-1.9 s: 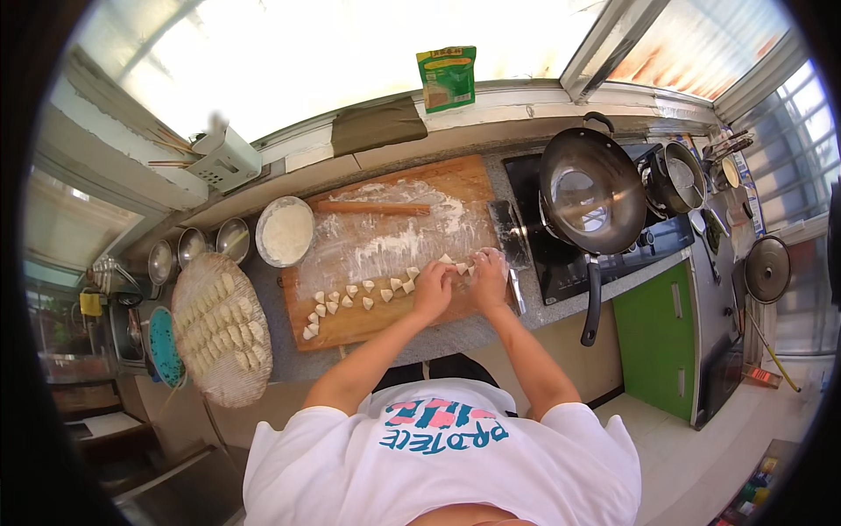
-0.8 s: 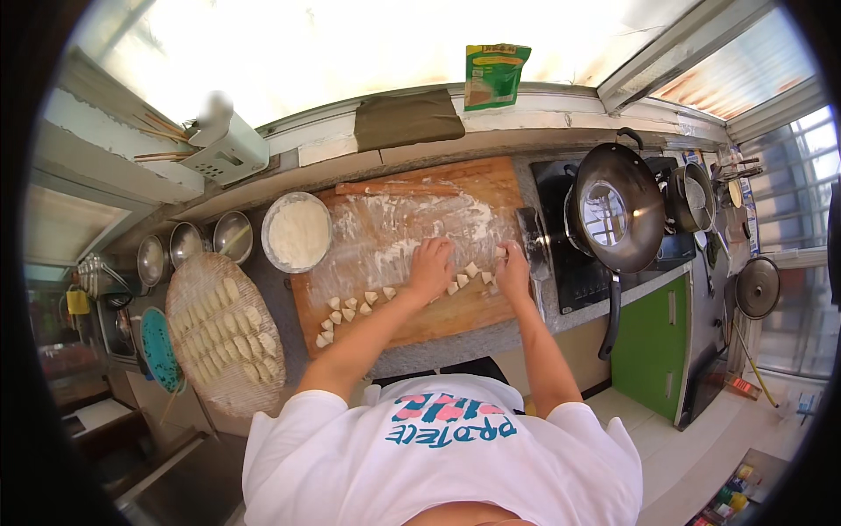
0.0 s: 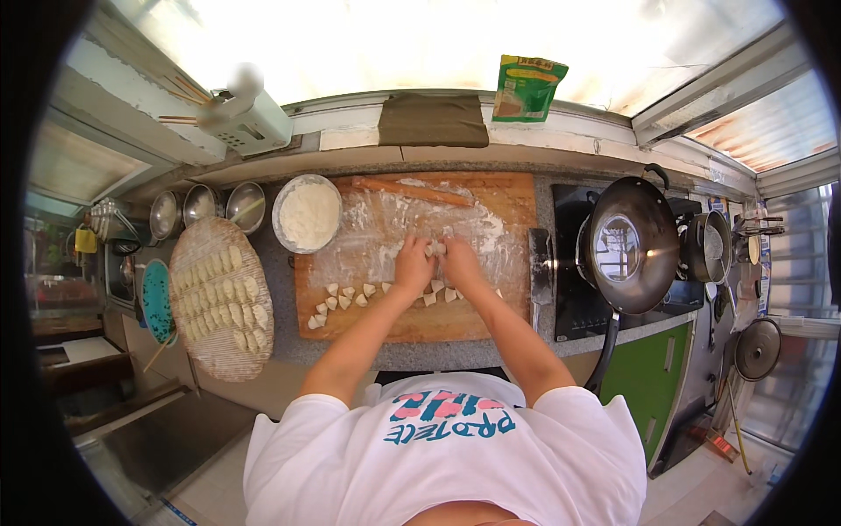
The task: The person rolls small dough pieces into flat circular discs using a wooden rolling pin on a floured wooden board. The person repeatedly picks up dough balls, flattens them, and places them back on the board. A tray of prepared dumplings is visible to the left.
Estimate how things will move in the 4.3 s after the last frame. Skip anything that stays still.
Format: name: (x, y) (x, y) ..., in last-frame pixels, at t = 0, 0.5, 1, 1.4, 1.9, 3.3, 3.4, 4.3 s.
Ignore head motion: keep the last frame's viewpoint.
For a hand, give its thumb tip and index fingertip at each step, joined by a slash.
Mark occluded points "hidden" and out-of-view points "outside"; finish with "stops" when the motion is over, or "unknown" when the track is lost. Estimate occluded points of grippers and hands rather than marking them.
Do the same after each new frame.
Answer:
left hand: (431, 257)/(429, 243) (436, 256)/(435, 240) (484, 300)/(489, 286) (449, 275)/(448, 264) (419, 258)/(417, 246) (450, 299)/(456, 287) (448, 298)/(452, 285) (423, 266)/(417, 252)
right hand: (442, 254)/(442, 242) (472, 255)/(471, 242) (502, 301)/(499, 287) (485, 291)/(485, 281) (474, 285)/(475, 274) (468, 299)/(462, 286) (468, 299)/(463, 286) (434, 266)/(440, 259)

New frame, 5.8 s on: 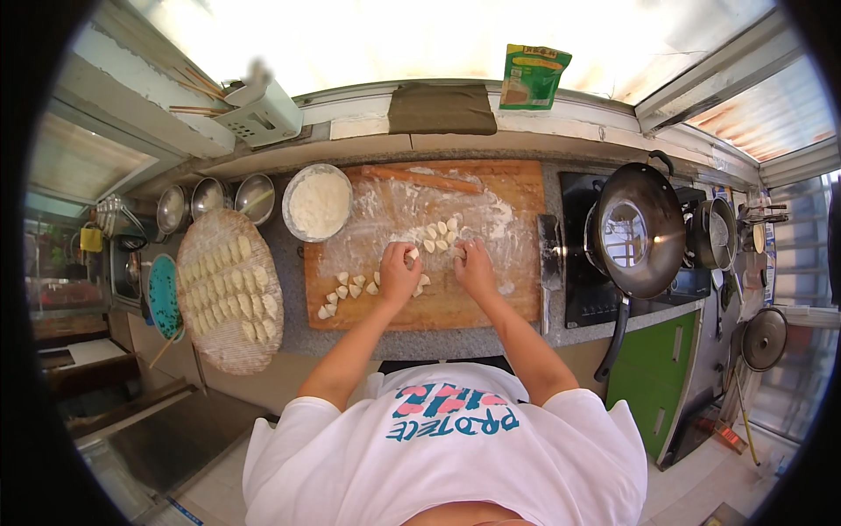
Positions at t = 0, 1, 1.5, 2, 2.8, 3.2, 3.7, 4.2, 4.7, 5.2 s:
small dough piece: (394, 294) (394, 294) (394, 294) (394, 294) (394, 294) (395, 293) (401, 279) (407, 236) stops
small dough piece: (398, 275) (398, 275) (398, 275) (398, 275) (398, 275) (401, 277) (451, 267) (475, 251) (466, 245) hidden
small dough piece: hidden hidden (415, 282) (404, 228) hidden hidden hidden hidden hidden hidden
small dough piece: (424, 280) (424, 280) (446, 262) (473, 233) hidden hidden hidden hidden hidden hidden
left hand: (417, 260)/(411, 250) (409, 272)/(411, 261) (415, 290)/(415, 280) (402, 234)/(400, 218) (381, 254)/(388, 245) (395, 300)/(394, 289) (400, 286)/(399, 274) (407, 239)/(403, 229) (409, 245)/(408, 232) (362, 260)/(364, 248)
right hand: (460, 256)/(459, 245) (434, 287)/(427, 276) (448, 268)/(443, 256) (476, 237)/(473, 227) (431, 268)/(423, 259) (407, 283)/(401, 271) (446, 275)/(443, 263) (476, 254)/(476, 244) (470, 252)/(472, 241) (442, 266)/(442, 256)

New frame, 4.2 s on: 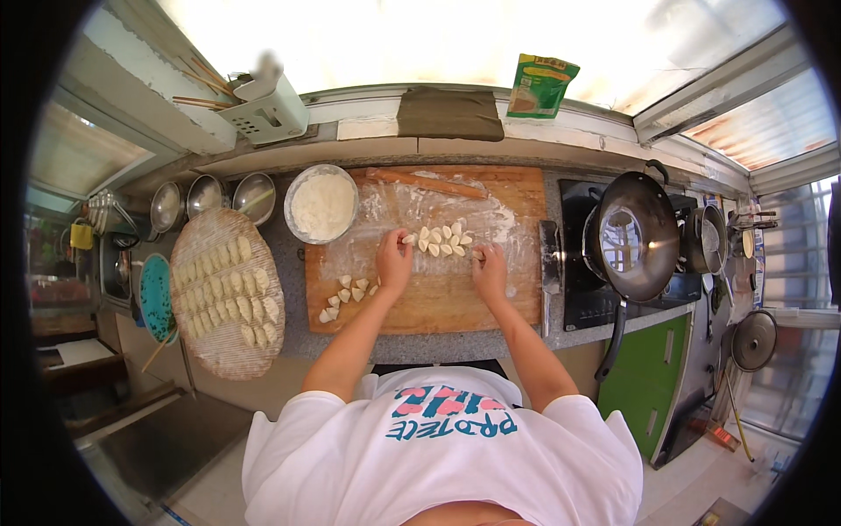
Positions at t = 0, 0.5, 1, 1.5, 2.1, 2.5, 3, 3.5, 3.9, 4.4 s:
small dough piece: (357, 295) (357, 295) (357, 295) (357, 295) (357, 295) (357, 295) (357, 295) (356, 292) (356, 290) (371, 275)
small dough piece: (361, 284) (361, 284) (361, 284) (361, 284) (361, 284) (361, 284) (361, 284) (362, 284) (363, 285) (380, 279)
small dough piece: (374, 293) (374, 293) (375, 293) (376, 294) (403, 261) (413, 252) (417, 250) (416, 250) hidden hidden
small dough piece: hidden (382, 281) (382, 281) (384, 283) (450, 263) (442, 260) stops
left hand: (409, 243)/(405, 233) (410, 249)/(410, 236) (364, 264)/(366, 251) (374, 301)/(376, 289) (404, 265)/(401, 259) (415, 257)/(410, 250) (418, 257)/(412, 248) (385, 269)/(386, 257) (357, 292)/(355, 285) (362, 297)/(361, 286)
right hand: (477, 259)/(477, 249) (471, 256)/(473, 246) (444, 270)/(444, 260) (391, 287)/(386, 274) (447, 267)/(452, 260) (442, 267)/(450, 261) (448, 268)/(453, 265) (429, 279)/(432, 275) (372, 287)/(363, 277) (386, 283)/(382, 273)

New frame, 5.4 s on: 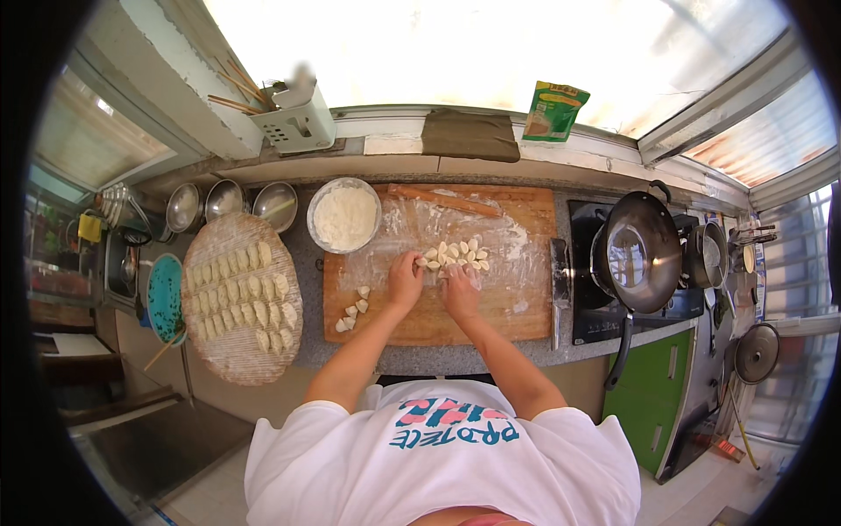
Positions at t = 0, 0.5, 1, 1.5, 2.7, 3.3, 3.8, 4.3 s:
small dough piece: (350, 322) (350, 322) (350, 322) (350, 322) (350, 322) (350, 322) (352, 314) (395, 278)
small dough piece: (361, 305) (361, 305) (358, 306) (372, 292) (424, 275) hidden hidden hidden
small dough piece: (363, 292) (364, 294) (365, 296) hidden (468, 274) hidden hidden hidden
left hand: (420, 266)/(419, 257) (392, 282)/(395, 266) (362, 309)/(358, 298) (376, 296)/(371, 288) (419, 285)/(416, 273) (354, 320)/(348, 308) (355, 318)/(351, 310) (397, 281)/(397, 272)
right hand: (445, 281)/(445, 270) (421, 290)/(420, 280) (374, 300)/(367, 291) (417, 300)/(410, 288) (470, 282)/(475, 276) (369, 321)/(363, 307) (365, 311)/(358, 299) (418, 250)/(409, 241)

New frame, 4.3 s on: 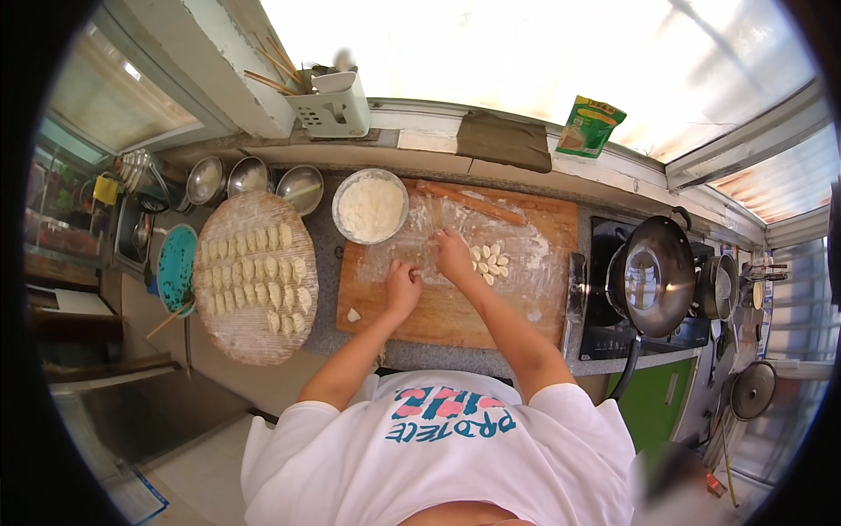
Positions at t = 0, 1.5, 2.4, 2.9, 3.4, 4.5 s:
small dough piece: (353, 316) hidden (424, 254) hidden hidden hidden
left hand: (415, 277)/(416, 268) (368, 307)/(368, 292) (419, 255)/(424, 245) (412, 274)/(418, 257) (404, 301)/(403, 280) (406, 301)/(404, 279)
right hand: (439, 248)/(431, 238) (408, 288)/(403, 282) (450, 310)/(446, 305) (432, 283)/(425, 276) (378, 222)/(373, 217) (463, 250)/(460, 256)

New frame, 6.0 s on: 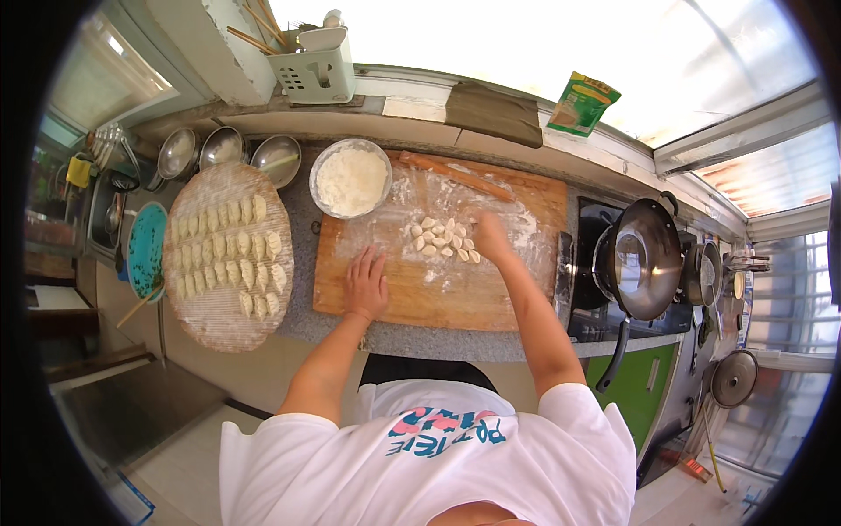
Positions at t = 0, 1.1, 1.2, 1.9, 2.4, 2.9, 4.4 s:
right hand: (475, 228)/(469, 224) (500, 223)/(489, 213) (504, 223)/(494, 214) (506, 244)/(498, 238) (489, 253)/(473, 239) (451, 249)/(434, 234) (363, 196)/(360, 196)

